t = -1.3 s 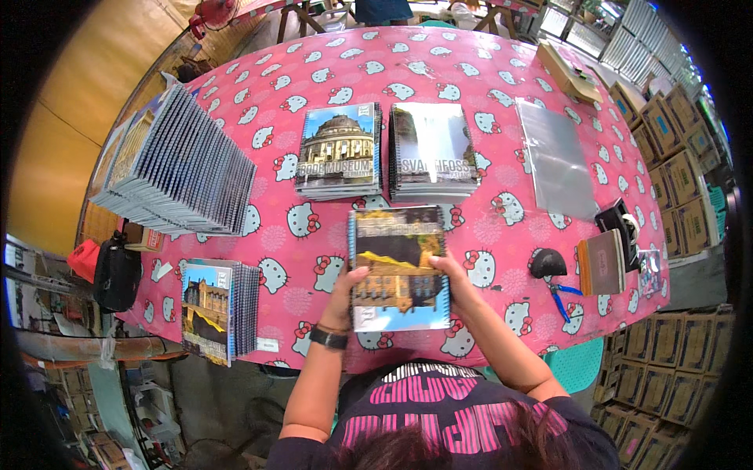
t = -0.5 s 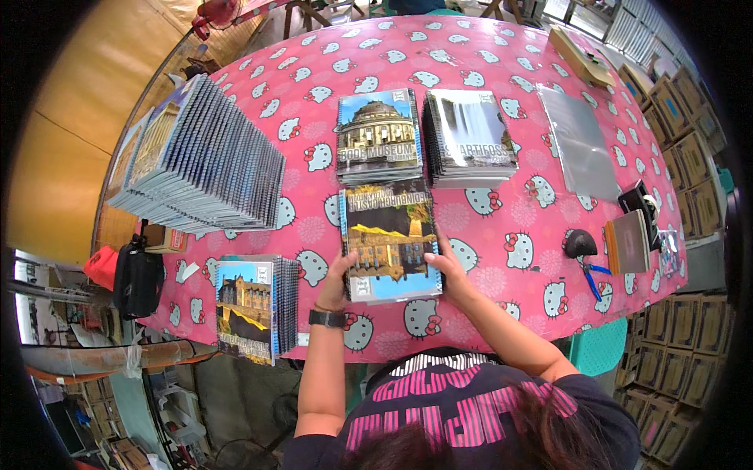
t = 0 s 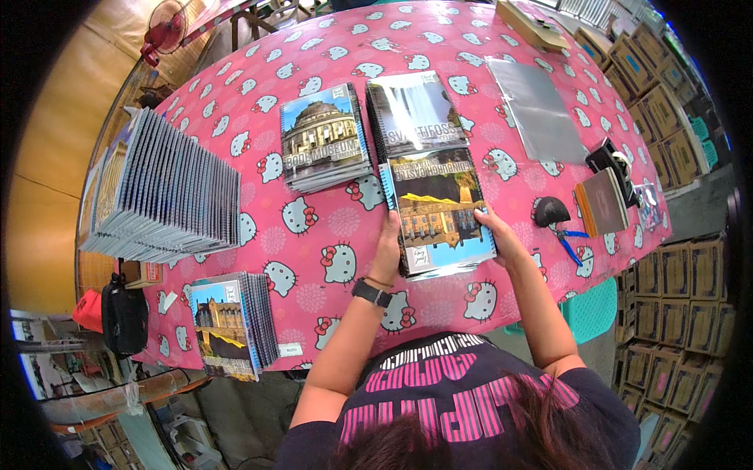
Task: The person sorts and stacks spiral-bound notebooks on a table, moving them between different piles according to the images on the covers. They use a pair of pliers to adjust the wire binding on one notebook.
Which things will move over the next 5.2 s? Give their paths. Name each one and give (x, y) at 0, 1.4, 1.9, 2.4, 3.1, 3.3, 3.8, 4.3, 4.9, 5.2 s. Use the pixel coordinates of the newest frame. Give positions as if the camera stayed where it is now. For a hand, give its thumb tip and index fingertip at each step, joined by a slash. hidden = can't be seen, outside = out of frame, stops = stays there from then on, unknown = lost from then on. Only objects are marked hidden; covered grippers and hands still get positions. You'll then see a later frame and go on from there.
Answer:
stack of Edinburgh Castle notebooks: (438, 214) (455, 197) (455, 197) (455, 197) (447, 214) (449, 211) (440, 207) (435, 207) (416, 231) (405, 234)
Edinburgh Castle notebook: (224, 328) (244, 317) (194, 314) (433, 210) (449, 198) (452, 200) (443, 194) (441, 196) (417, 226) (405, 233)
left hand: (391, 214)/(411, 210) (211, 335)/(207, 325) (174, 316)/(169, 294) (397, 227)/(371, 207) (400, 230)/(412, 217) (411, 250)/(410, 229) (386, 223)/(399, 213) (390, 238)/(407, 229) (349, 273)/(364, 260) (367, 313)/(386, 311)
right hand: (478, 209)/(468, 197) (279, 335)/(272, 323) (363, 300)/(359, 287) (500, 204)/(499, 193) (514, 230)/(496, 220) (511, 229)/(489, 220) (504, 217)/(475, 214) (479, 259)/(478, 236) (464, 221)/(460, 206) (456, 214)/(445, 197)

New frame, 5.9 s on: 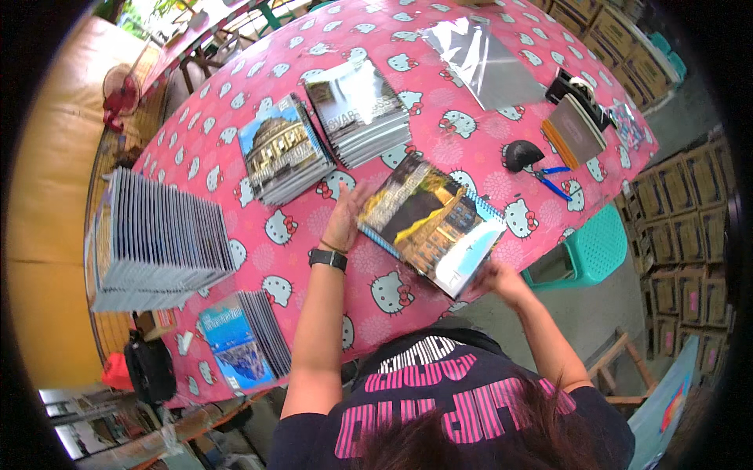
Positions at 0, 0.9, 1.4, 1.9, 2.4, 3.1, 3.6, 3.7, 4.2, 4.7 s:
stack of Edinburgh Castle notebooks: (431, 228) (420, 183) (410, 174) stops
Edinburgh Castle notebook: (432, 226) (408, 188) (398, 180) stops
stack of blue Ibiza notebooks: (241, 341) (241, 341) (241, 341) (241, 341) (241, 341) (242, 347) (246, 343) (249, 340) (274, 319) (304, 250)
left hand: (341, 184)/(368, 184) (401, 200)/(370, 187) (389, 195)/(374, 188) (389, 244)/(379, 225) (394, 245)/(386, 226) (217, 343)/(240, 329) (225, 333)/(245, 321) (228, 330)/(248, 316) (258, 313)/(270, 306) (290, 245)/(305, 236)
right hand: (482, 287)/(471, 273) (465, 182)/(452, 189) (458, 148)/(444, 158) (484, 207)/(477, 187) (485, 205)/(481, 197) (265, 328)/(271, 325) (263, 325)/(268, 324) (270, 323)/(272, 325) (333, 314)/(331, 301) (370, 238)/(368, 247)

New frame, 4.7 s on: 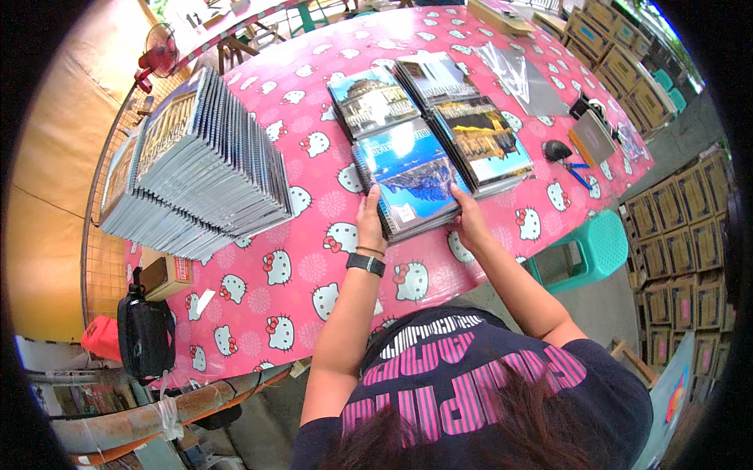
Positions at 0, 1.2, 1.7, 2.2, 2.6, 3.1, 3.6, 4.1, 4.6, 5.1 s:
left hand: (374, 188)/(381, 187) (351, 240)/(356, 232) (349, 130)/(332, 134) (357, 104)/(336, 109) (161, 261)/(153, 249) (170, 269)/(160, 261) (171, 201)/(153, 192) (196, 215)/(173, 195) (207, 201)/(182, 181) (193, 210)/(185, 197)
right hand: (455, 185)/(450, 195) (431, 251)/(429, 242) (422, 295)/(416, 277) (474, 225)/(458, 210) (240, 122)/(241, 132) (213, 127)/(230, 131) (236, 101)/(244, 124) (210, 103)/(240, 114) (215, 97)/(220, 122) (208, 104)/(211, 123)

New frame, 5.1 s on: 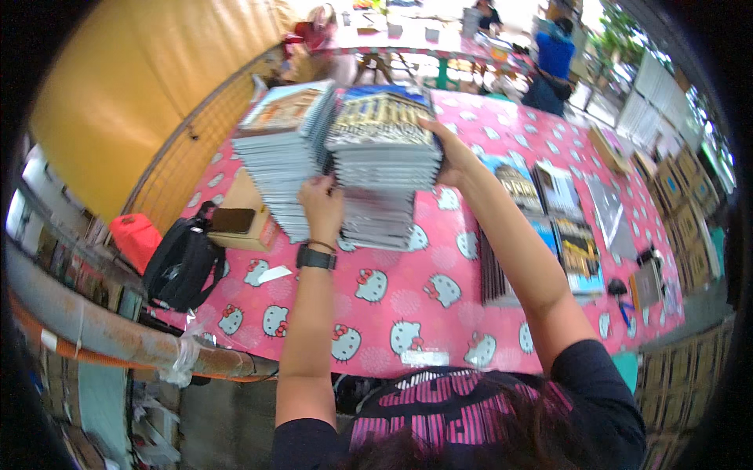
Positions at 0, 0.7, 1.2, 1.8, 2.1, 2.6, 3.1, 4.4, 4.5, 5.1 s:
stack of Parthenon notebooks: (384, 135) (397, 146) (426, 240) (412, 324) stops
Parthenon notebook: hidden hidden (379, 152) (379, 152) (379, 152) (372, 179) (404, 328) hidden hidden hidden
left hand: (332, 190)/(330, 175) (333, 188)/(340, 185) (334, 247)/(371, 242) (381, 343)/(379, 326) (358, 304)/(344, 288) (311, 247)/(313, 235) (376, 306)/(355, 282) (351, 282)/(371, 281) (349, 279)/(364, 279) (356, 256)/(345, 245)
right hand: (422, 118)/(404, 132) (431, 130)/(419, 148) (452, 286)/(474, 235) (436, 351)/(452, 312) (451, 284)/(467, 260) (410, 214)/(393, 196) (446, 294)/(450, 264) (460, 292)/(459, 284) (462, 280)/(459, 274) (420, 204)/(420, 196)

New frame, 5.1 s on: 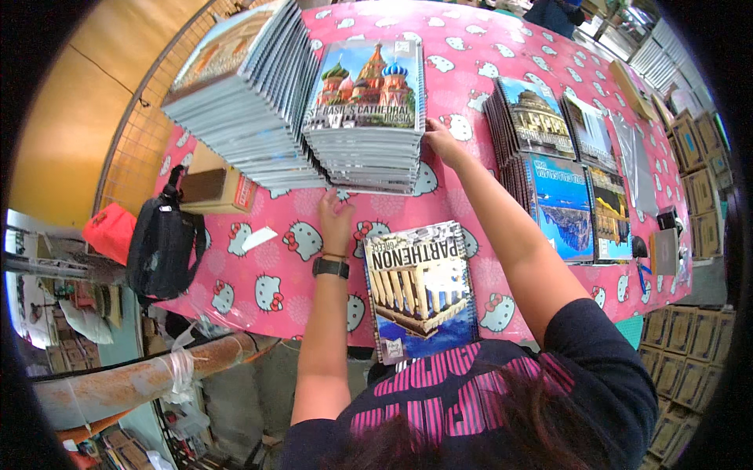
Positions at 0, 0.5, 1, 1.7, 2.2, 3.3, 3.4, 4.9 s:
stack of Parthenon notebooks: (420, 294) (414, 290) (447, 272) (452, 260) (445, 268) (411, 297) (411, 296) (443, 286)
Parthenon notebook: (421, 293) (429, 283) (475, 256) (476, 238) (471, 247) (435, 291) (436, 290) (485, 270)
left hand: (342, 207)/(328, 194) (381, 300)/(383, 278) (316, 333)/(329, 314) (311, 335)/(316, 325) (315, 334)/(317, 323) (391, 322)/(379, 283) (393, 320)/(377, 284) (401, 303)/(403, 284)
right hand: (414, 135)/(412, 124) (465, 262)/(455, 260) (491, 243)/(478, 248) (491, 236)/(483, 235) (485, 240)/(475, 241) (490, 272)/(474, 268) (481, 276)/(471, 271) (518, 257)/(500, 258)

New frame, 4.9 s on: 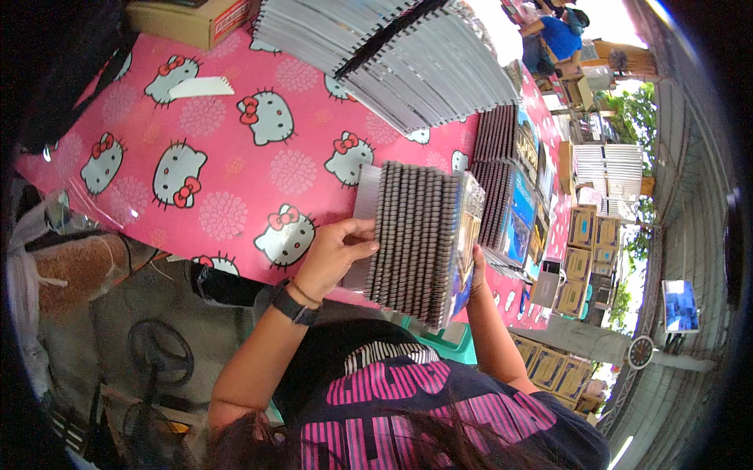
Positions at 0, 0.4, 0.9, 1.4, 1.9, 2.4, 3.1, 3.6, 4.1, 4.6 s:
stack of Parthenon notebooks: (424, 244) (427, 242) (426, 241) (405, 237) (372, 229) (322, 211) (303, 203) (298, 202) (313, 207) (355, 224)
Parthenon notebook: (466, 244) (469, 240) (469, 242) (414, 239) (361, 229) (307, 193) (284, 182) (279, 182) (297, 189) (342, 216)
left hand: (374, 247)/(378, 226) (381, 247)/(388, 227) (376, 249)/(379, 224) (398, 249)/(363, 196) (341, 225)/(338, 209) (311, 195)/(293, 182) (282, 186)/(271, 177) (278, 183)/(268, 178) (299, 193)/(283, 184) (328, 206)/(321, 194)
right hand: (475, 245)/(447, 239) (479, 244)/(452, 237) (476, 245)/(450, 238) (443, 243)/(420, 231) (440, 251)/(424, 229) (436, 282)/(428, 256) (439, 284)/(430, 257) (444, 280)/(432, 260) (441, 278)/(428, 259) (448, 275)/(441, 260)

